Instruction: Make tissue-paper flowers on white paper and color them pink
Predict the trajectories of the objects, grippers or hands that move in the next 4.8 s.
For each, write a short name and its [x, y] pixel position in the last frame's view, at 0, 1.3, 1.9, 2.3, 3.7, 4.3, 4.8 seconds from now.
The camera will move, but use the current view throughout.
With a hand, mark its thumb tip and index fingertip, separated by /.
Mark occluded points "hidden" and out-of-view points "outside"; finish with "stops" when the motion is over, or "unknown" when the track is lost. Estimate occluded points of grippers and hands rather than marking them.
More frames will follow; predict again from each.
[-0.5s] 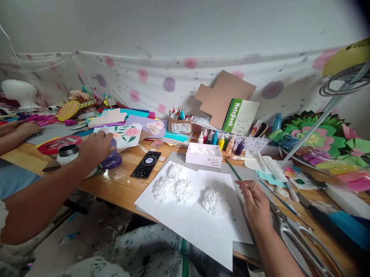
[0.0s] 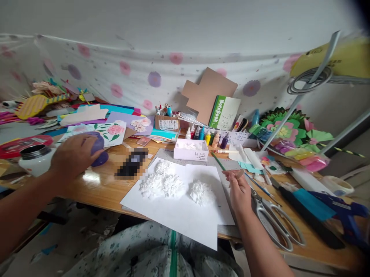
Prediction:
purple plastic cup: [96, 149] hidden hidden hidden [115, 156] stops
flat wooden stick: [238, 175] [228, 190] [229, 186] [229, 187] hidden [235, 188] [225, 187]
left hand: [103, 146]/[96, 138] [199, 200]/[204, 194] [198, 201]/[207, 195] [198, 201]/[206, 197] [196, 141]/[194, 142] [206, 184]/[204, 187] [205, 186]/[202, 189]
right hand: [231, 174]/[224, 175] [214, 187]/[212, 189] stops

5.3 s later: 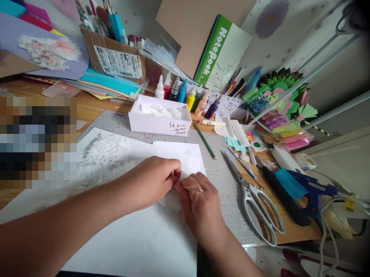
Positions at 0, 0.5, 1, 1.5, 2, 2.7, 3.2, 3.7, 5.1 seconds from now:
flat wooden stick: [193, 189] [232, 180] [235, 182] [215, 184] [226, 183] [211, 181] [210, 181] [216, 175] [225, 195]
left hand: [172, 180]/[174, 186] [176, 183]/[181, 181] [162, 209]/[182, 189] [165, 211]/[179, 198] [168, 211]/[183, 198] [159, 178]/[170, 173] [158, 112]/[164, 115] [169, 124]/[165, 125] [170, 184]/[170, 191]
right hand: [183, 183]/[181, 196] [218, 175]/[208, 182] [218, 180]/[207, 185] [197, 184]/[191, 193] [204, 181]/[197, 187] [199, 179]/[194, 188] [196, 178]/[191, 188] [199, 179]/[195, 188] [201, 189]/[194, 195]

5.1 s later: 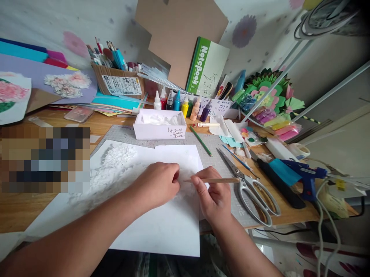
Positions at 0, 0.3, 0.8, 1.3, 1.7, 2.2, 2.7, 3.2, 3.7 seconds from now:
flat wooden stick: [215, 180] [202, 176] [208, 160] [242, 227] [187, 169] [190, 169] [211, 128] hidden hidden
white paper sheet with tissue flowers: [130, 212] [130, 212] [130, 212] [130, 212] [130, 212] [130, 212] [130, 212] [130, 212] [131, 202]
left hand: [172, 179]/[172, 184] [172, 178]/[172, 182] [103, 221]/[106, 225] unknown
right hand: [195, 177]/[191, 183] [187, 178]/[185, 184] [195, 164]/[197, 172] [228, 249]/[218, 240] [190, 183]/[182, 179] [189, 181]/[186, 183] [192, 128]/[192, 132] [165, 111]/[167, 103] [196, 240]/[198, 222]

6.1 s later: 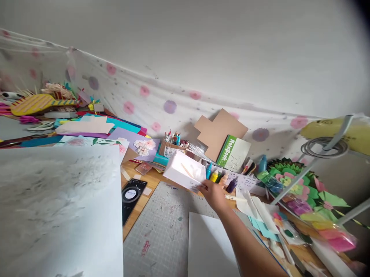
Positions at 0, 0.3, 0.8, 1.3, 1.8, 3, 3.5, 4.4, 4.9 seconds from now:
white paper sheet with tissue flowers: hidden hidden [189, 239] [193, 264] stops
white paper box of tissue pieces: [185, 171] [155, 159] [155, 160] [155, 160] [156, 159] [150, 161] stops
small clear blush palette: [143, 168] hidden hidden hidden hidden [197, 213] [199, 216] [201, 202] [191, 202]
right hand: [200, 187]/[200, 191] [165, 169]/[166, 170] [222, 205]/[213, 202] [207, 196]/[203, 188] [160, 172]/[163, 169] [204, 218]/[203, 205] [197, 231]/[205, 201] [212, 208]/[208, 205] [218, 203]/[218, 196]

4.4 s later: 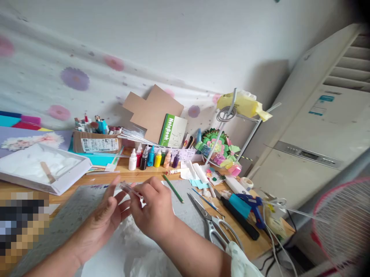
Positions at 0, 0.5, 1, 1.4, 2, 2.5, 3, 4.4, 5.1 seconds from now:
small clear blush palette: [130, 192] [118, 199] [124, 199] [126, 204] [132, 211] [134, 212] [135, 211] [137, 207] [139, 206]
white-handled makeup brush: hidden hidden hidden [185, 180] [158, 200] [157, 203] [159, 200] [155, 198] [160, 197]
left hand: [123, 192]/[125, 176] [129, 200]/[126, 183] [119, 188]/[128, 184] [120, 190]/[133, 187] [129, 197]/[142, 193] [133, 202]/[141, 193] [133, 201]/[140, 192] [138, 197]/[142, 188] [142, 199]/[146, 188]
right hand: [133, 195]/[130, 194] [148, 186]/[151, 178] [213, 194]/[214, 189] [191, 181]/[187, 182] [160, 198]/[159, 199] [152, 204]/[155, 212] [153, 201]/[155, 209] [151, 198]/[152, 206] [155, 198]/[154, 206]

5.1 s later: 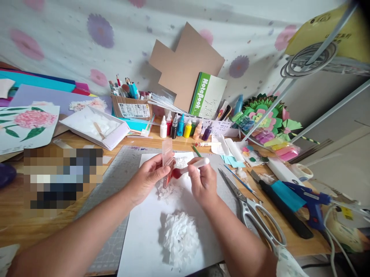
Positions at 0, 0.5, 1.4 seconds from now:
small clear blush palette: [168, 171] [166, 163] [167, 159]
white-handled makeup brush: [191, 167] [183, 171] [179, 171]

